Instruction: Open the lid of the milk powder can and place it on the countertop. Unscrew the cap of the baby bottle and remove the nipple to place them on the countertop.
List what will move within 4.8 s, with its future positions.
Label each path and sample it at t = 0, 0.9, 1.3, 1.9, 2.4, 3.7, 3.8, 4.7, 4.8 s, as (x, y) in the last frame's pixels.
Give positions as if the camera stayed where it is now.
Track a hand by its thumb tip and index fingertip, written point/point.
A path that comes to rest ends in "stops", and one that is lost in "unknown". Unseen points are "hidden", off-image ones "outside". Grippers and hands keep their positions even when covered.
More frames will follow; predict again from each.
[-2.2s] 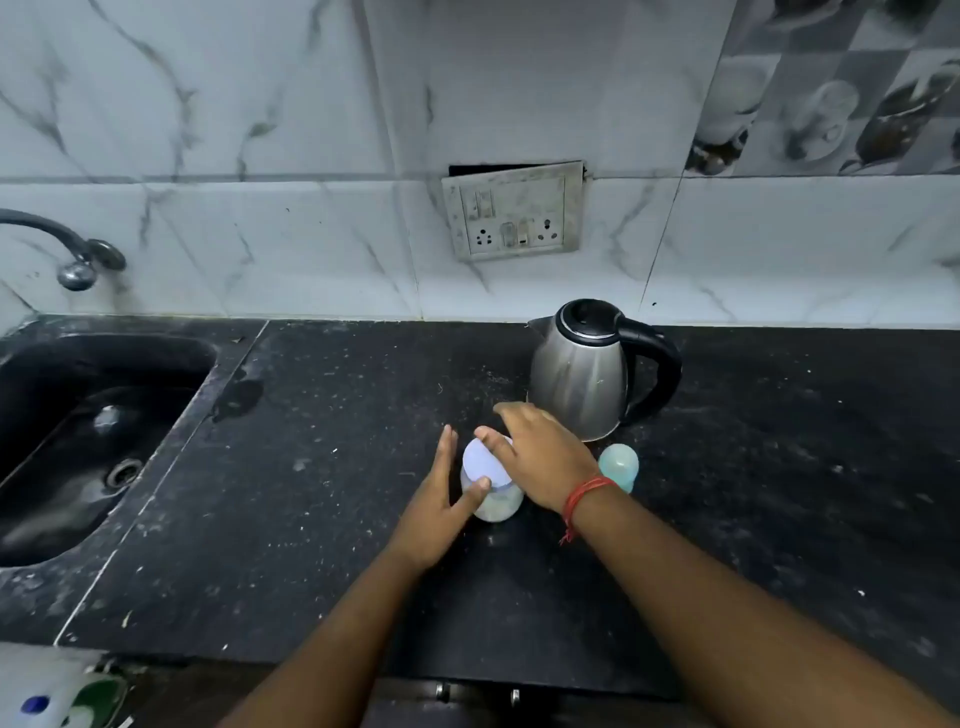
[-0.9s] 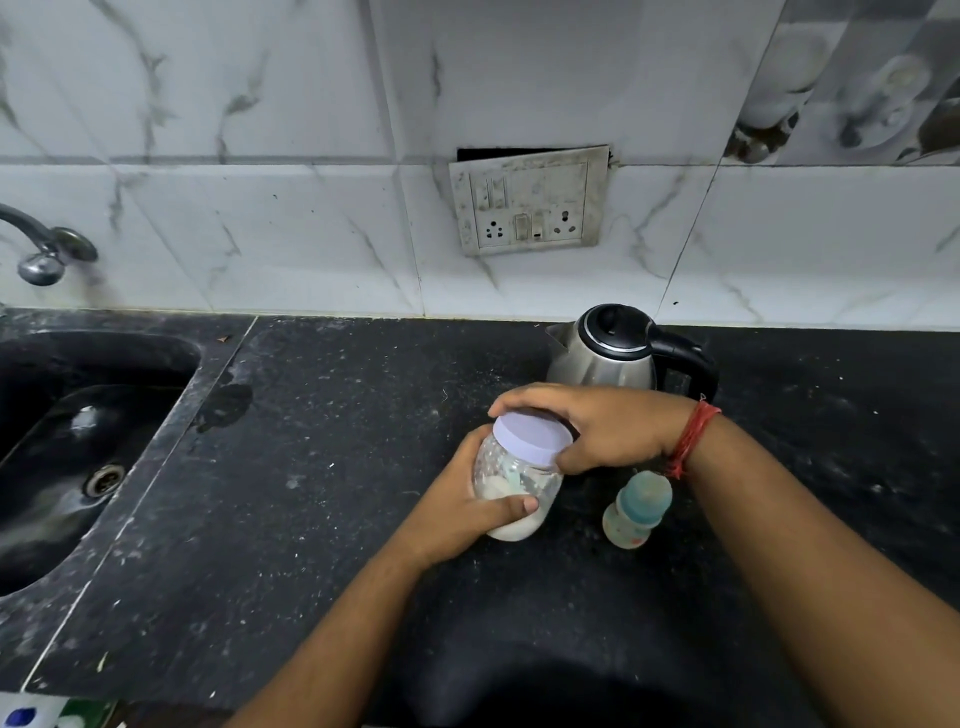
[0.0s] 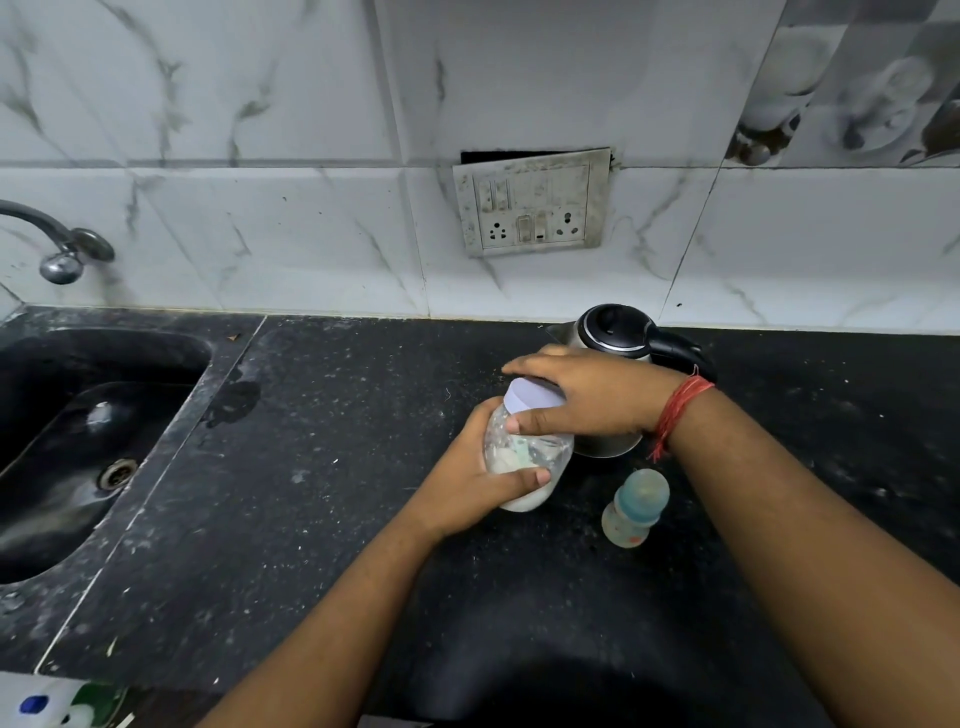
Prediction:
clear milk powder jar: (526, 458) (520, 457) (493, 438) (460, 477) (463, 479) (471, 483) stops
lavender jar lid: (533, 396) (532, 402) (555, 337) (517, 531) (519, 539) (565, 562) stops
baby bottle: (629, 519) (629, 519) (629, 519) (629, 519) (629, 519) (632, 524) (631, 523) (631, 506) (627, 499)
clear bottle cap: (645, 489) (645, 489) (645, 489) (645, 489) (645, 489) (647, 489) (645, 489) (660, 441) (654, 430)
nipple with blue ring: (639, 504) (639, 504) (639, 504) (639, 504) (639, 504) (640, 503) (638, 504) (643, 460) (638, 451)
small mint-green scoop: hidden hidden (483, 414) (451, 465) (455, 469) (463, 470) stops
left hand: (547, 473)/(523, 403) (544, 470)/(518, 401) (518, 470)/(479, 398) (480, 517)/(450, 451) (488, 521)/(448, 451) (624, 548)/(599, 457) (626, 546)/(603, 462) (647, 495)/(635, 471) (639, 482)/(634, 465)
right hand: (508, 423)/(497, 363) (532, 437)/(490, 380) (529, 374)/(536, 293) (502, 565)/(519, 484) (502, 578)/(523, 498) (636, 513)/(657, 479) (627, 525)/(648, 484) (653, 441)/(651, 432) (642, 432)/(642, 428)

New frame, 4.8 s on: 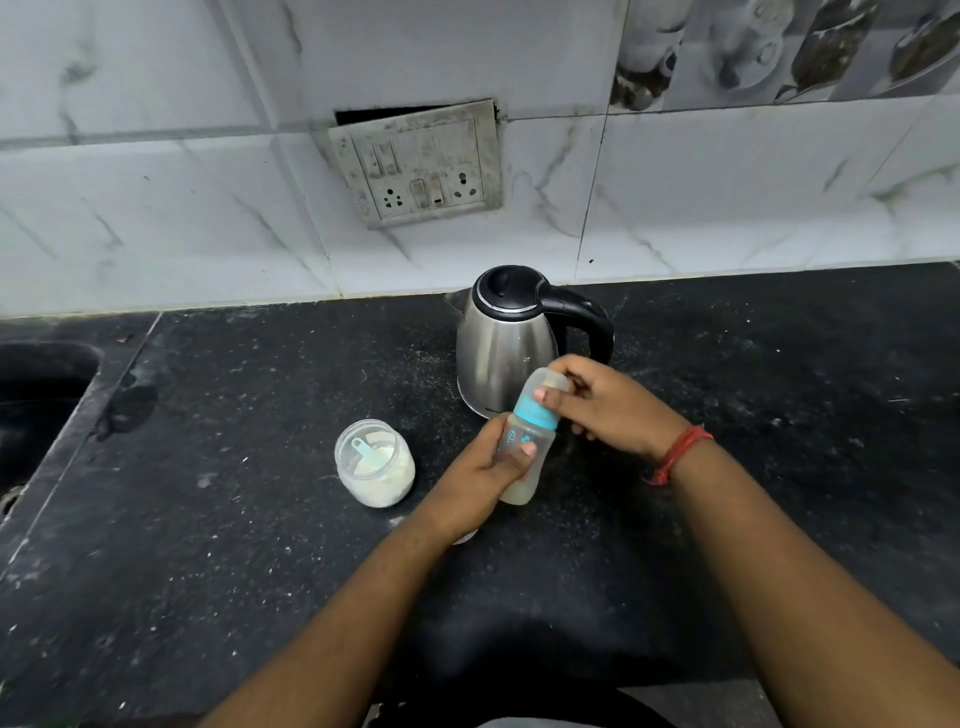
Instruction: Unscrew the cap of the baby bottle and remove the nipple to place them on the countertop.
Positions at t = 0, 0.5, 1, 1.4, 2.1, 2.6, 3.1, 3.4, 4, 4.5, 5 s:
baby bottle: (522, 461) (514, 455) (516, 443) (511, 473) (493, 466) (495, 447) (492, 441) (494, 447) (498, 450) (490, 466) (480, 455)
clear bottle cap: (546, 389) (534, 369) (530, 355) (526, 373) (509, 375) (511, 362) (512, 358) (513, 363) (518, 370) (519, 381) (565, 365)
nipple with blue ring: (537, 411) (526, 401) (515, 389) (517, 403) (501, 404) (504, 395) (503, 390) (506, 397) (510, 408) (507, 407) (485, 391)
left hand: (536, 443)/(536, 426) (536, 438)/(534, 432) (539, 422)/(536, 413) (524, 445)/(544, 441) (511, 441)/(521, 433) (521, 429)/(516, 413) (522, 428)/(510, 401) (518, 433)/(515, 410) (524, 439)/(519, 416) (513, 451)/(521, 432) (500, 443)/(495, 410)
right hand: (535, 392)/(538, 388) (498, 378)/(517, 384) (488, 359)/(516, 356) (498, 385)/(493, 361) (498, 396)/(486, 356) (477, 374)/(494, 359) (488, 370)/(496, 351) (488, 378)/(490, 356) (484, 390)/(496, 366) (507, 413)/(485, 377) (549, 379)/(542, 336)

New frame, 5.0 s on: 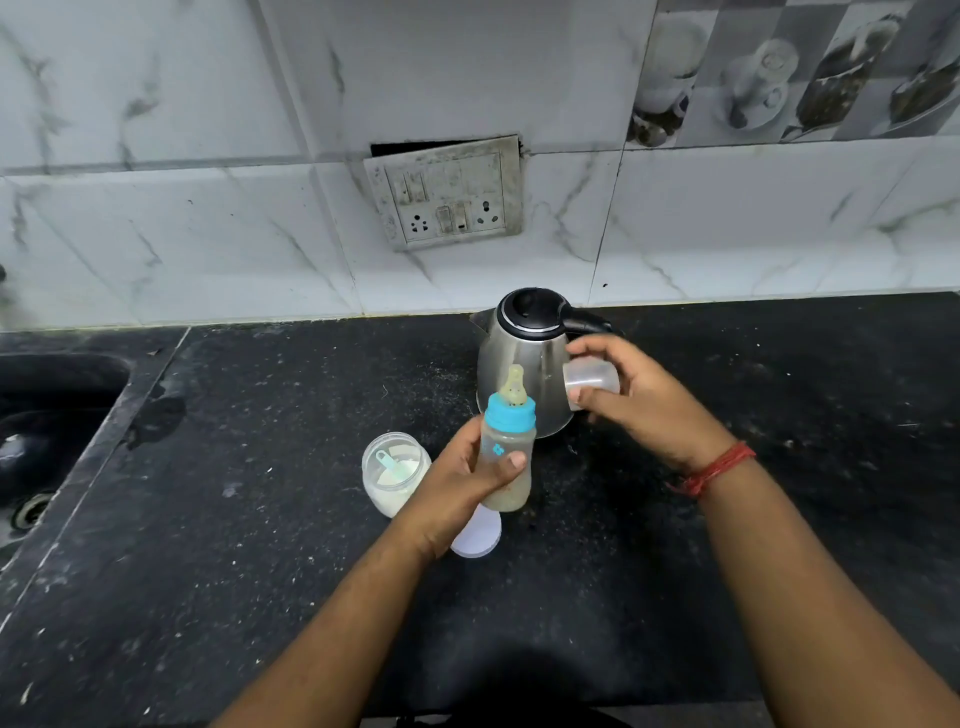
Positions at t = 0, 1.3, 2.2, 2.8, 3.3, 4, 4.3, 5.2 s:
baby bottle: (506, 467) (510, 481) (523, 485) (525, 457) (520, 439) stops
clear bottle cap: (591, 381) hidden (625, 500) stops
nipple with blue ring: (511, 405) (520, 434) (534, 404) (533, 383) (536, 375) (522, 366) (519, 367) (546, 342)
left hand: (527, 454)/(520, 424) (528, 483)/(519, 434) (553, 451)/(559, 444) (550, 435)/(548, 405) (546, 430)/(535, 395) (538, 419)/(529, 390) (536, 418)/(538, 393) (536, 433)/(531, 401)
right hand: (574, 395)/(567, 354) (507, 458)/(522, 424) (514, 426)/(517, 404) (520, 401)/(515, 382) (509, 392)/(522, 373) (510, 382)/(519, 360) (534, 375)/(511, 335) (551, 362)/(529, 330)

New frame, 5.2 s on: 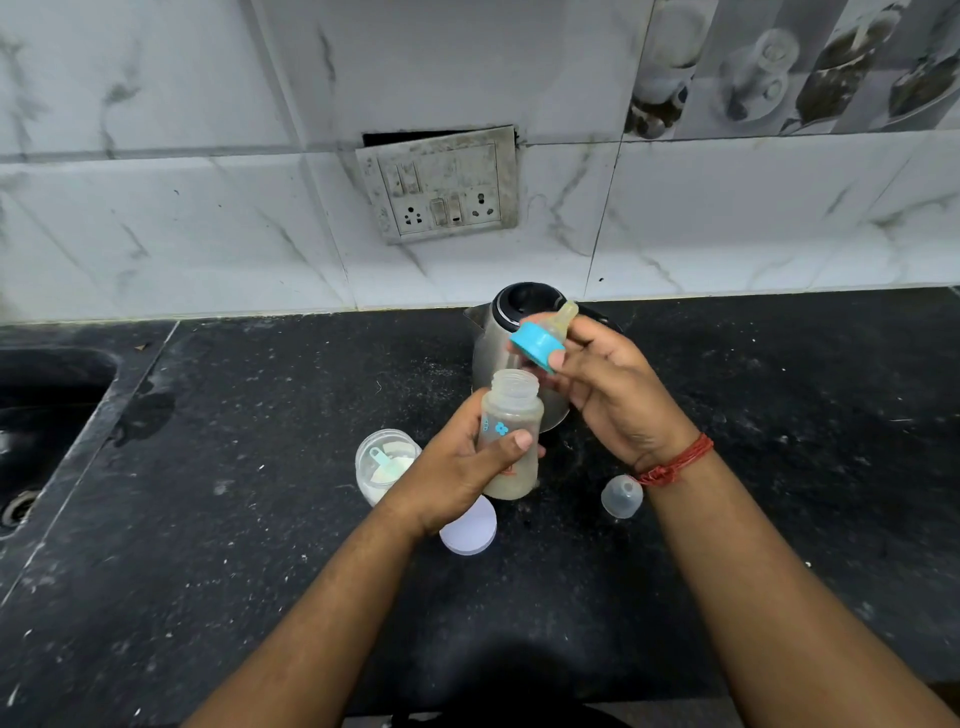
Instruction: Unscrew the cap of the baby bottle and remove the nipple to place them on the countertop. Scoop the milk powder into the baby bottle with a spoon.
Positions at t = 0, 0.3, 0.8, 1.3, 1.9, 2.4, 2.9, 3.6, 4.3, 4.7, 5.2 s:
clear milk powder jar: (389, 465) (389, 465) (389, 465) (389, 465) (389, 465) (389, 465) (381, 478) (379, 475) (416, 455) (426, 451) (425, 449)
baby bottle: (510, 438) (505, 434) (553, 473) stops
nipple with blue ring: (543, 339) (585, 369) (605, 531) (619, 543) stops
small mint-green scoop: (382, 459) (382, 459) (382, 459) (382, 459) (382, 459) (382, 459) (382, 459) (405, 446) (432, 431) (427, 444) (429, 453)
left hand: (532, 432)/(527, 399) (533, 453)/(511, 401) (576, 497)/(569, 449) (573, 503)/(568, 461) (570, 515)/(527, 435) (439, 456)/(408, 392) (397, 504)/(345, 435) (415, 500)/(382, 436) (439, 487)/(399, 417) (450, 481)/(408, 413) (449, 482)/(409, 412)
right hand: (548, 359)/(525, 326) (567, 389)/(586, 360) (591, 549)/(613, 523) (606, 569)/(623, 532) (635, 537)/(665, 488) (494, 484)/(497, 448) (381, 460)/(384, 445) (381, 459)/(376, 463) (437, 436)/(419, 404) (440, 438)/(437, 437) (433, 437)/(434, 438)

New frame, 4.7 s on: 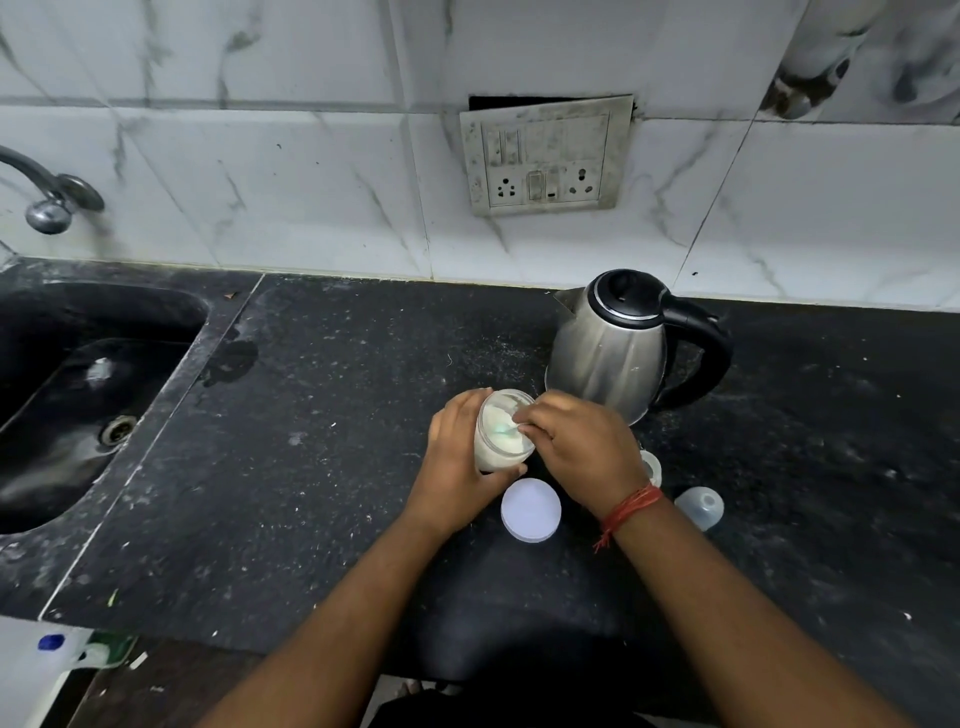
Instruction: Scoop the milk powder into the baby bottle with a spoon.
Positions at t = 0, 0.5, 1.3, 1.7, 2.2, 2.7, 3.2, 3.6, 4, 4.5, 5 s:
clear milk powder jar: (502, 434) (502, 432) (497, 431) (492, 431) (473, 442) stops
baby bottle: (650, 470) (650, 470) (650, 470) (650, 470) (650, 470) (650, 470) (650, 470) (643, 481) (639, 475) (631, 466) (631, 467)
small mint-green scoop: (507, 428) (507, 437) (508, 428) (528, 419) (617, 405) (654, 427) (676, 458) (681, 462) (671, 459) (657, 452) (659, 455)
left hand: (523, 467)/(487, 393) (521, 468)/(488, 393) (513, 469)/(477, 392) (512, 466)/(477, 398) (499, 474)/(463, 414) (514, 429)/(470, 358) (640, 517)/(612, 436) (656, 502)/(648, 449) (661, 496)/(649, 445) (655, 487)/(642, 439) (655, 491)/(643, 441)
right hand: (522, 424)/(517, 422) (514, 421)/(513, 422) (526, 416)/(520, 416) (561, 413)/(556, 410) (665, 417)/(659, 406) (703, 441)/(695, 429) (724, 466)/(717, 462) (728, 466)/(723, 463) (708, 463)/(700, 457) (694, 472)/(684, 461) (697, 470)/(690, 462)

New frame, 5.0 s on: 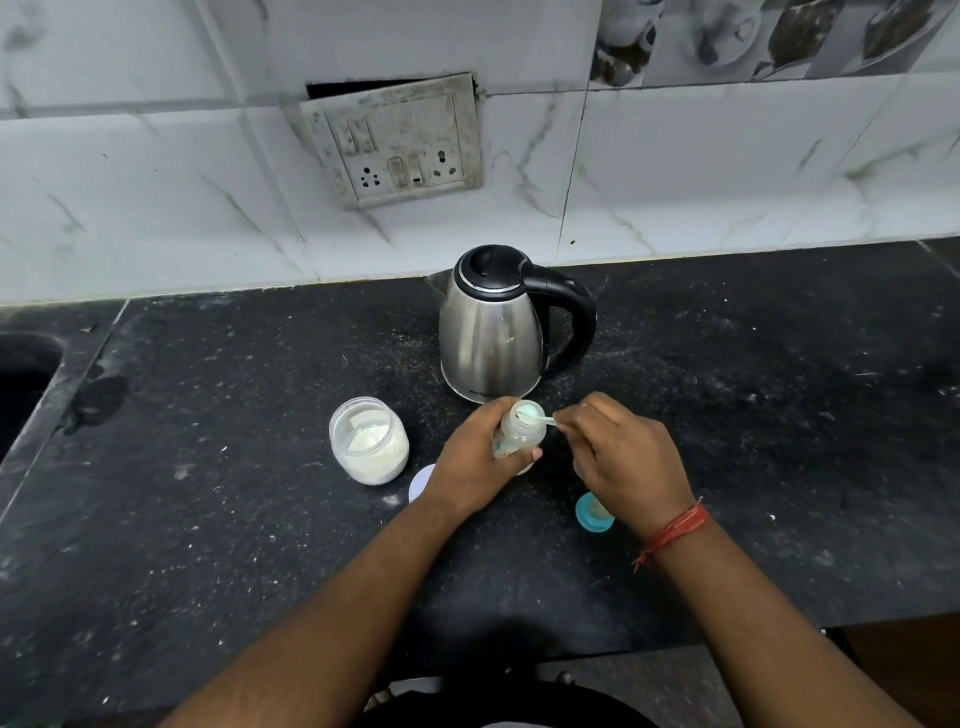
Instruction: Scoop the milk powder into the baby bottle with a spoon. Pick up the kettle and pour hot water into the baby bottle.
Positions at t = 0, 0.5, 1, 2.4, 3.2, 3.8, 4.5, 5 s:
baby bottle: (519, 434) (525, 440) (524, 448) (524, 448) (524, 448) (524, 448) (519, 425) (466, 379)
small mint-green scoop: (535, 417) (571, 406) (548, 395) (357, 437) (364, 436) stops
left hand: (543, 452)/(529, 407) (542, 461)/(537, 420) (524, 465)/(487, 394) (322, 444)/(294, 392) (457, 409)/(422, 338) (547, 468)/(497, 391) (541, 438)/(526, 402) (493, 382)/(478, 352)
right hand: (569, 424)/(563, 419) (615, 412)/(609, 409) (592, 399)/(587, 396) (368, 418)/(366, 416) (554, 334)/(562, 309) (561, 328)/(580, 287) (547, 322)/(550, 306) (563, 316)/(568, 291)

